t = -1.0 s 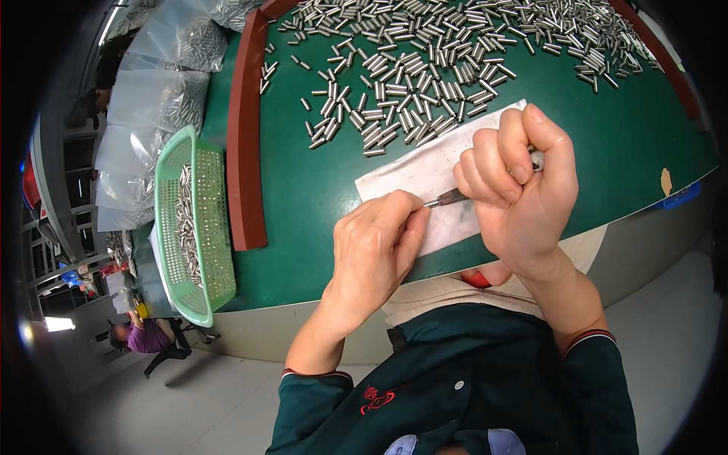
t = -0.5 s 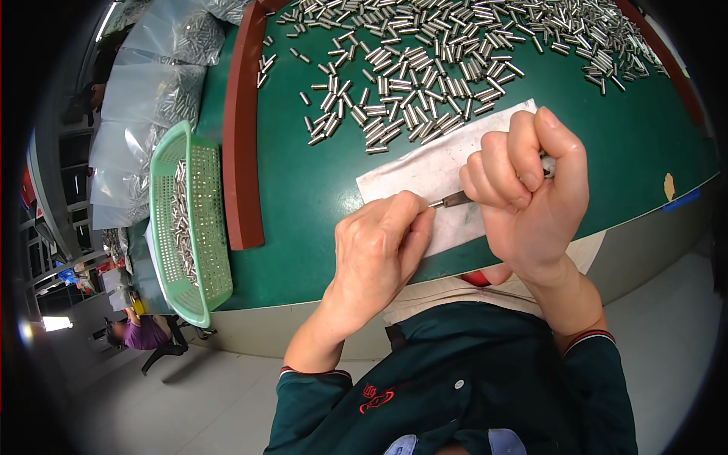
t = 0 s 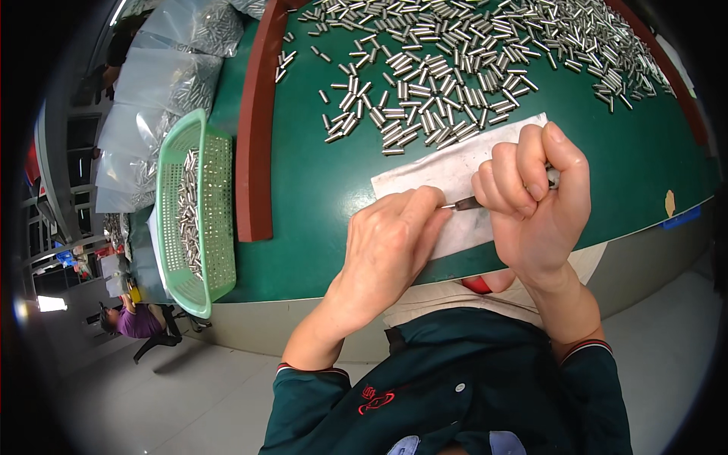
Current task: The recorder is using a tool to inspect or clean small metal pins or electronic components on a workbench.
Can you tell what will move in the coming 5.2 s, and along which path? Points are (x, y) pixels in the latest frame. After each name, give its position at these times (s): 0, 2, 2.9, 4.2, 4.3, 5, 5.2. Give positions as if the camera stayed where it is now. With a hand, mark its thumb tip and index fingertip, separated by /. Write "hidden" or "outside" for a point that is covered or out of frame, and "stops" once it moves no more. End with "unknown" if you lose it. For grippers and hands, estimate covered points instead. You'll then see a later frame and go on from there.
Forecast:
handful of small steel pins: (436, 209) (345, 176) (352, 166) (347, 179) (345, 168) (376, 151) (356, 160)
left hand: (434, 216)/(429, 212) (339, 143)/(358, 142) (367, 144)/(369, 152) (331, 137)/(365, 164) (372, 142)/(377, 159) (368, 138)/(378, 145) (380, 147)/(385, 147)

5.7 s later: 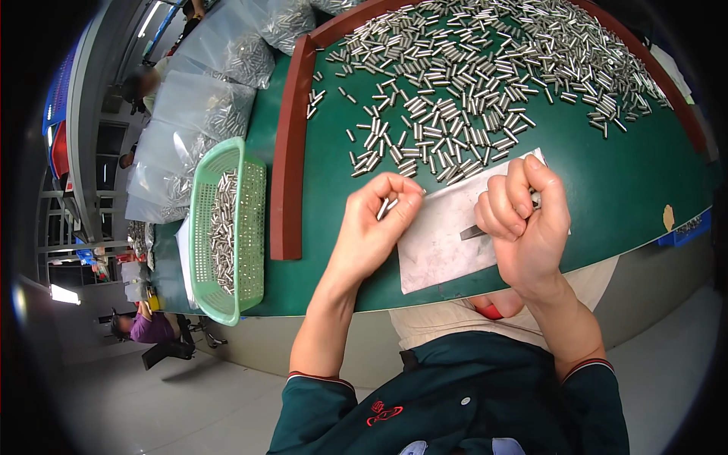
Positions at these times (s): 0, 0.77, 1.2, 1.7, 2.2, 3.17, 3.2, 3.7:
metal scraper blade with wrapped handle: (500, 220) hidden hidden (485, 216) (492, 226) (488, 224) (485, 224) hidden
handful of small steel pins: (388, 207) (424, 247) (425, 247) (431, 249) (399, 217) hidden hidden hidden
left hand: (418, 202)/(417, 202) (440, 238)/(434, 235) (441, 238)/(435, 235) (439, 242)/(437, 239) (391, 210)/(402, 212) (196, 217)/(199, 204) (181, 218)/(180, 207) (391, 187)/(387, 179)

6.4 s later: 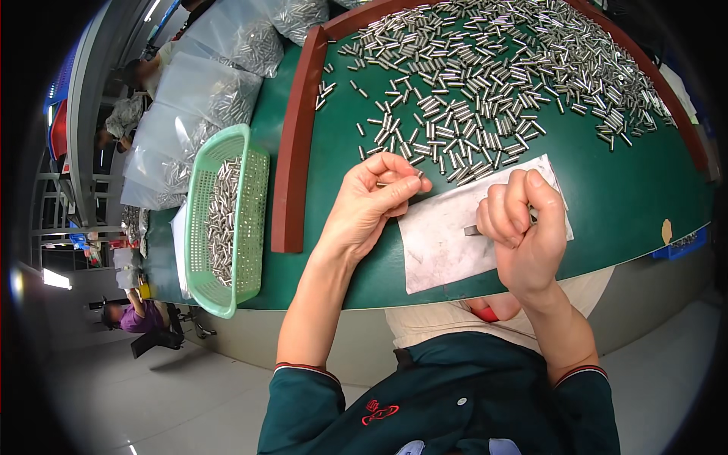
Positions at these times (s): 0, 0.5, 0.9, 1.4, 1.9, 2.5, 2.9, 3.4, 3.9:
handful of small steel pins: (416, 177) (417, 177) (446, 222) (455, 229) (454, 230) (397, 192) (401, 170) (413, 176) (414, 178)
left hand: (412, 177)/(408, 175) (414, 178)/(422, 169) (450, 224)/(443, 216) (447, 235)/(438, 233) (447, 236)/(440, 235) (384, 187)/(396, 183) (411, 171)/(403, 165) (409, 173)/(419, 170) (412, 174)/(423, 173)

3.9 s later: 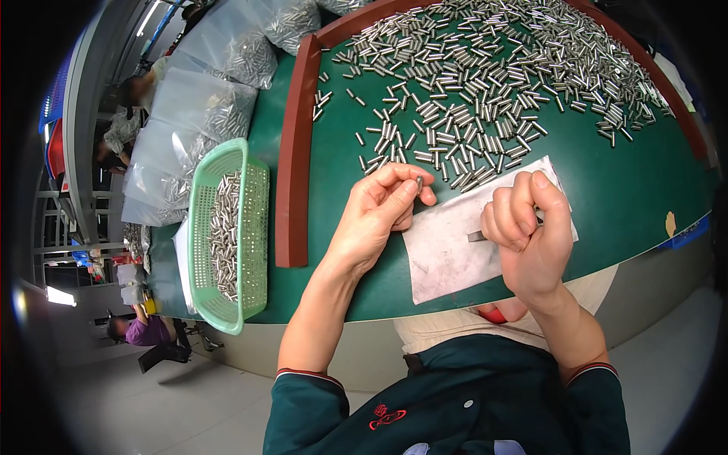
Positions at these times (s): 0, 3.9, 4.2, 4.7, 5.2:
handful of small steel pins: (416, 187) (424, 185) (456, 237) stops
left hand: (415, 183)/(426, 181) (422, 182)/(432, 182) (456, 241)/(450, 234) (453, 243)/(447, 241) (453, 244)/(446, 242)

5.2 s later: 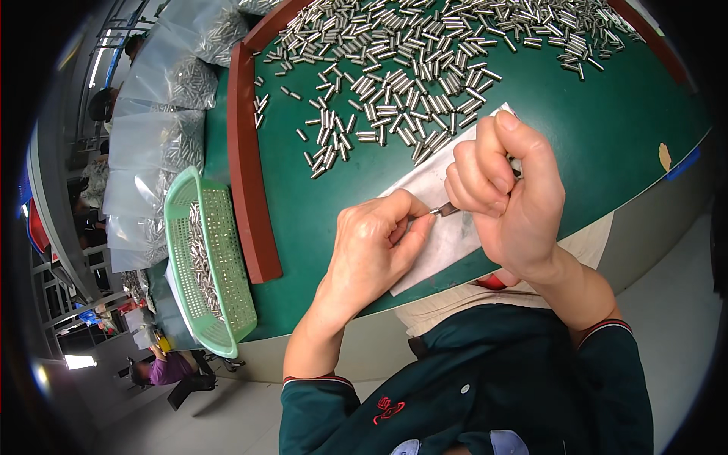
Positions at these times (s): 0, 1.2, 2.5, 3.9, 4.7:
metal scraper blade with wrapped handle: hidden (469, 202) hidden (637, 120) (639, 115)
left hand: (421, 221)/(411, 221) (140, 273)/(153, 259) (296, 283)/(279, 282) (298, 282)/(289, 288) (300, 281)/(295, 288)

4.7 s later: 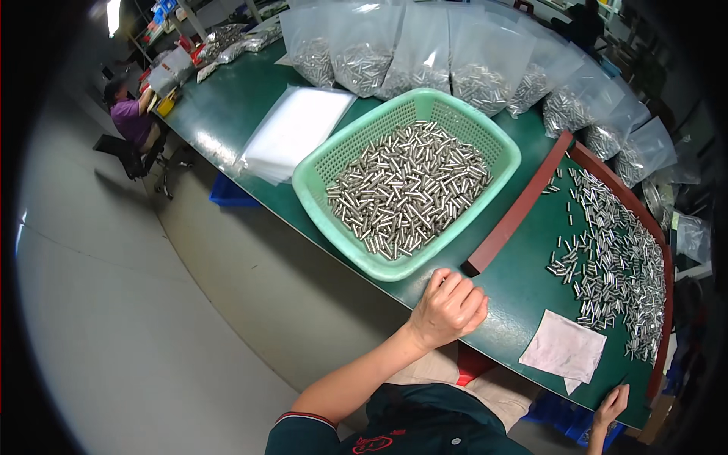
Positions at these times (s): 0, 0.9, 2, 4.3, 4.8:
metal scraper blade with wrapped handle: (620, 390) (615, 393) (595, 381) (593, 360) (596, 359)
small steel pin: hidden hidden (534, 280) (551, 350) (551, 351)
left hand: (476, 298)/(471, 299) (487, 306)/(490, 309) (528, 283)/(534, 278) (543, 349)/(549, 347) (543, 350)/(550, 348)
right hand: (615, 390)/(611, 395) (609, 389)/(608, 395) (600, 370)/(596, 378) (619, 341)/(599, 366) (614, 345)/(594, 371)

